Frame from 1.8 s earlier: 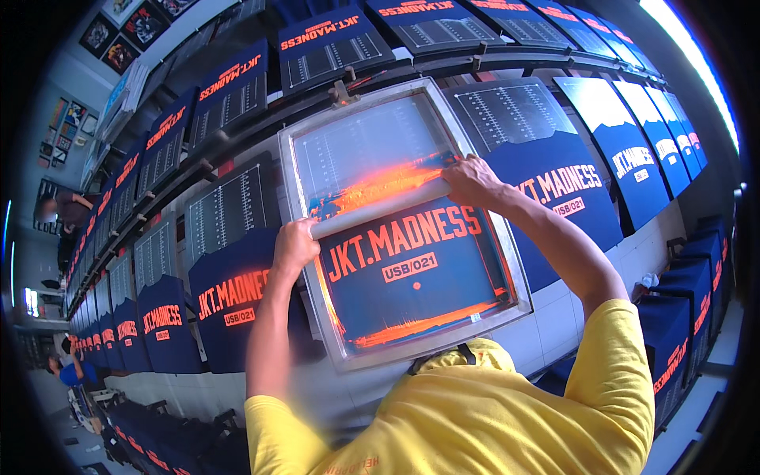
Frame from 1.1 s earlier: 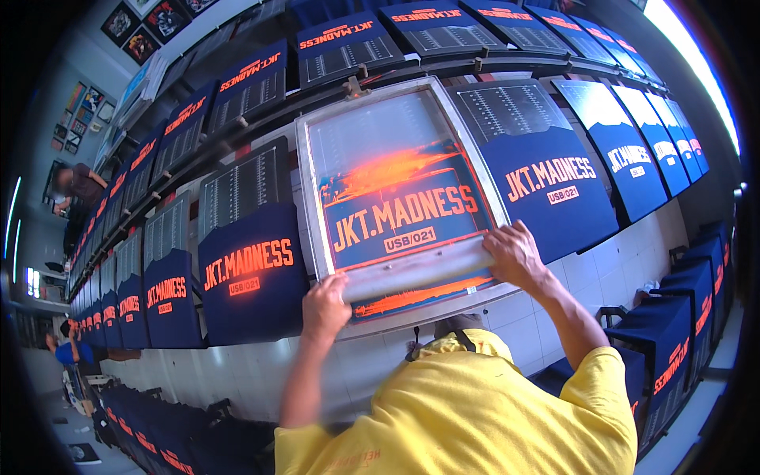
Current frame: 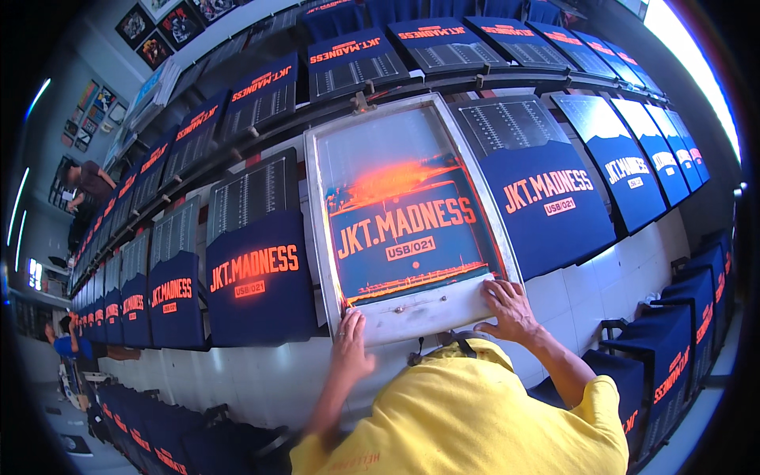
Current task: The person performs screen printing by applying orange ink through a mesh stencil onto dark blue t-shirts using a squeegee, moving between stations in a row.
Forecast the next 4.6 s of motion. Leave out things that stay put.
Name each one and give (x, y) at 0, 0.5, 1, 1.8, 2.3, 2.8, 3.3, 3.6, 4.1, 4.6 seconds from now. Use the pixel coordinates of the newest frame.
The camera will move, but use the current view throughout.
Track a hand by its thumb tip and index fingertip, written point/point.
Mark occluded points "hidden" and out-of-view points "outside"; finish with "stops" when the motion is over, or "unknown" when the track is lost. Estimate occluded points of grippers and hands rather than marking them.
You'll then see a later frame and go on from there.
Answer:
metal-framed printing screen: (404, 208) (403, 208) (398, 205) (254, 349) (236, 412) (231, 403) (263, 341) (307, 305) (467, 206) (542, 181)
wide metal squeegee: (424, 312) (423, 313) (417, 317) (329, 418) (334, 455) (326, 446) (345, 414) (384, 393) (525, 307) (574, 278)
left hand: (366, 344)/(362, 318) (321, 307)/(326, 311) (302, 306)/(311, 307) (251, 463)/(262, 458) outside outside (265, 455)/(276, 445) (278, 440)/(288, 429) (414, 366)/(418, 362) (489, 292)/(486, 296)
right hand: (480, 323)/(486, 289) (508, 251)/(510, 246) (508, 257)/(506, 249) (355, 326)/(343, 317) (320, 373)/(307, 367) (316, 364)/(303, 357) (377, 323)/(365, 314) (442, 288)/(429, 279) (573, 214)/(564, 205) (621, 220)/(617, 212)

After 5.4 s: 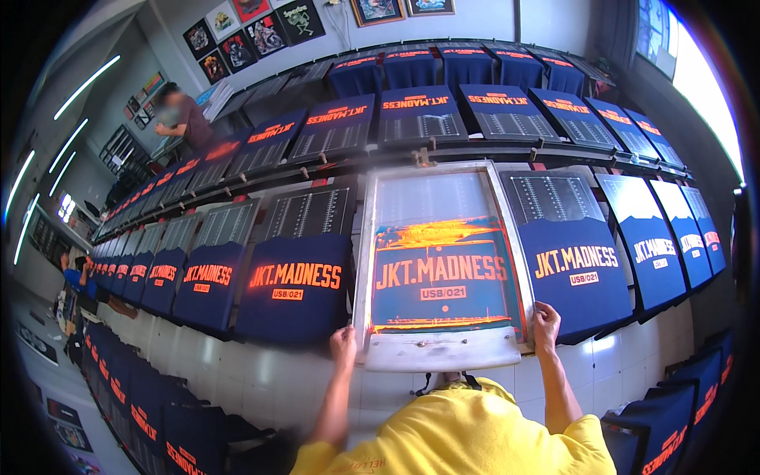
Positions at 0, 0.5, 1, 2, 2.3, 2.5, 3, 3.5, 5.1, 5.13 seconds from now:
wide metal squeegee: (442, 349) (439, 349) (439, 352) (439, 351) (435, 355) (434, 356) (437, 351) (437, 342) (432, 231) (433, 232)
left hand: (351, 326)/(351, 331) (349, 325)/(348, 330) (351, 326)/(349, 327) (355, 321)/(355, 328) (353, 324)/(352, 331) (353, 323)/(352, 329) (349, 318)/(346, 327) (404, 379)/(409, 389) (420, 368)/(423, 378) (420, 367)/(423, 378)
right hand: (538, 313)/(535, 304) (533, 312)/(531, 304) (529, 314)/(528, 306) (536, 309)/(533, 304) (534, 316)/(533, 304) (534, 318)/(533, 303) (517, 317)/(519, 303) (460, 355)/(450, 335) (449, 235)/(446, 227) (449, 234)/(445, 226)

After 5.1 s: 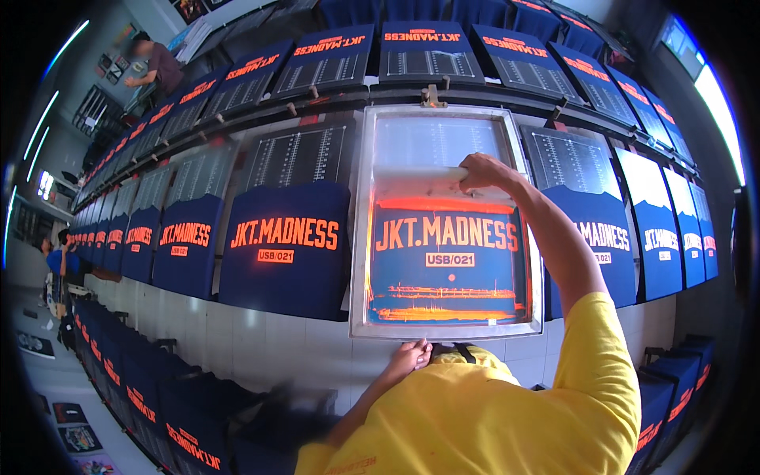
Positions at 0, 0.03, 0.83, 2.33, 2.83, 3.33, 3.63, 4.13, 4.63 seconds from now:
wide metal squeegee: (444, 184) (445, 185) (449, 308) (447, 307) (440, 318) (440, 292) (440, 308) (440, 319) (438, 232)
left hand: (425, 339)/(429, 351) (425, 338)/(429, 351) (427, 338)/(428, 351) (376, 318)/(379, 300) (370, 327)/(379, 310) (366, 299)/(377, 287) (366, 312)/(378, 300) (366, 320)/(376, 310) (367, 233)/(378, 223)
right hand: (465, 191)/(460, 181) (465, 191)/(460, 180) (476, 314)/(471, 304) (472, 312)/(464, 296) (507, 329)/(507, 315) (505, 304)/(508, 293) (505, 318)/(506, 305) (509, 325)/(507, 314) (506, 244)/(504, 238)

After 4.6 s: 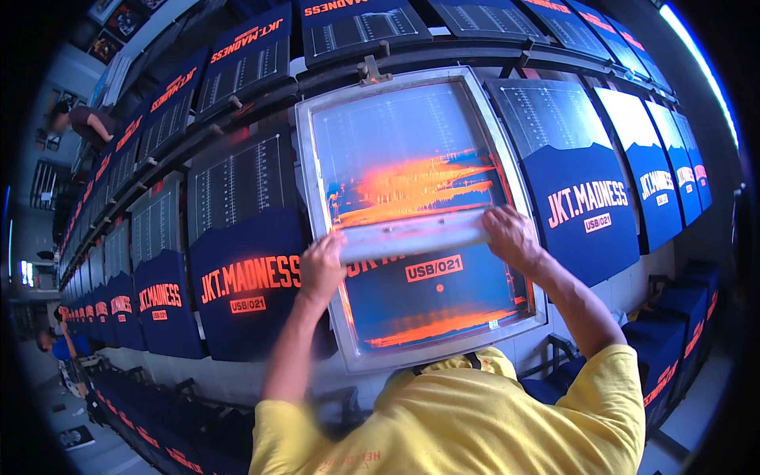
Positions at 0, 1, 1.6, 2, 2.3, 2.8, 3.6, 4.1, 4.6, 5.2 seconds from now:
wide metal squeegee: (413, 235) (451, 324) (456, 333) (452, 306) (453, 326) (432, 215) (433, 190) (442, 325) (443, 334) (441, 334)
left hand: (333, 255)/(342, 241) (371, 341)/(382, 327) (378, 352)/(388, 339) (372, 328)/(381, 315) (377, 343)/(386, 330) (353, 238)/(362, 223) (331, 218)/(342, 200) (359, 347)/(369, 331) (381, 367)/(380, 345) (324, 317)/(323, 319)
right hand: (494, 230)/(491, 224) (526, 317)/(526, 309) (527, 322)/(526, 314) (527, 299)/(525, 290) (528, 314)/(526, 304) (507, 207)/(507, 199) (520, 178)/(517, 167) (518, 314)/(517, 306) (497, 347)/(508, 317) (538, 268)/(536, 258)

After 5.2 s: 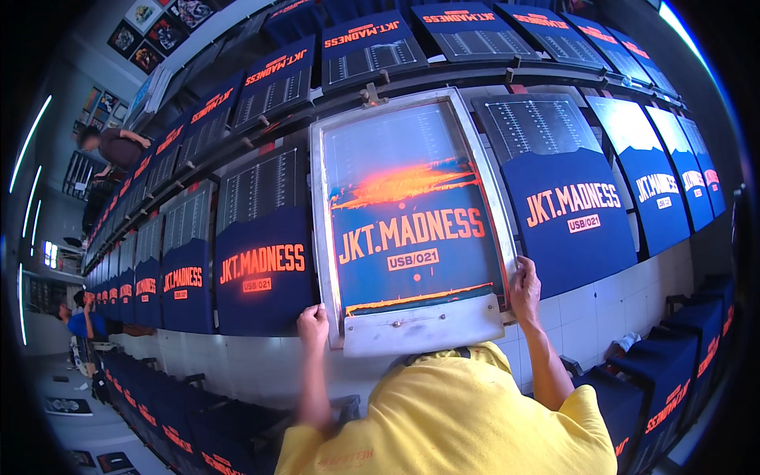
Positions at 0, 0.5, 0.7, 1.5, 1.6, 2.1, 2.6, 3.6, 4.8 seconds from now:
metal-framed printing screen: (408, 216) (409, 217) (410, 215) (569, 238) (584, 256) (615, 235) (597, 201) (560, 184) (558, 187)
wide metal squeegee: (423, 327) (422, 329) (424, 324) (534, 353) (543, 362) (585, 337) (602, 300) (576, 281) (576, 284)
left hand: (321, 304)/(321, 307) (319, 304)/(321, 313) (320, 300)/(326, 308) (461, 293)/(462, 287) (482, 294)/(480, 289) (538, 276)/(533, 271) (537, 273)/(529, 273) (489, 269)/(486, 279) (493, 266)/(485, 277)
right hand: (521, 269)/(520, 260) (519, 267)/(519, 259) (519, 261)/(515, 264) (629, 343)/(618, 350) (630, 361)/(619, 366) (655, 332)/(646, 340) (659, 256)/(653, 265) (632, 228)/(625, 233) (632, 226)/(626, 226)

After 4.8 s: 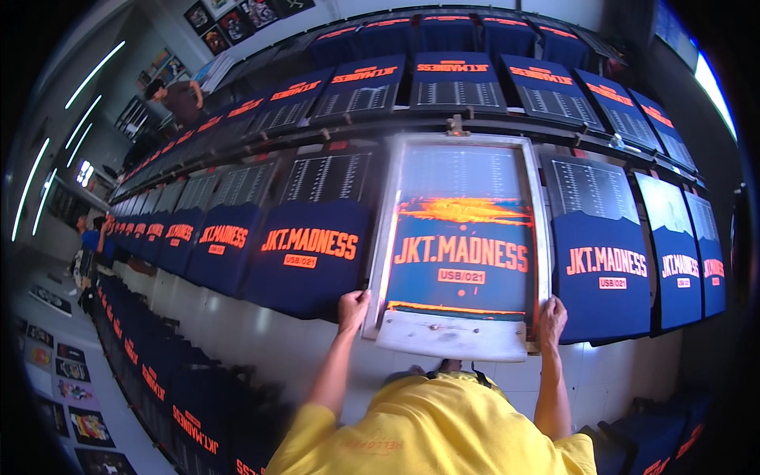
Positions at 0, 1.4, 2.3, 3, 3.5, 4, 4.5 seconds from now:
wide metal squeegee: (452, 336) (471, 247) (468, 226) (469, 211) (468, 222) (482, 210) (474, 249)
left hand: (369, 290)/(364, 298) (441, 348)/(453, 361) (441, 352)/(444, 367) stops
right hand: (553, 298)/(550, 297) (491, 258)/(489, 244) (486, 233)/(482, 226) (485, 218)/(482, 209) (483, 225)/(481, 217) (492, 221)/(493, 215) (473, 263)/(485, 257)

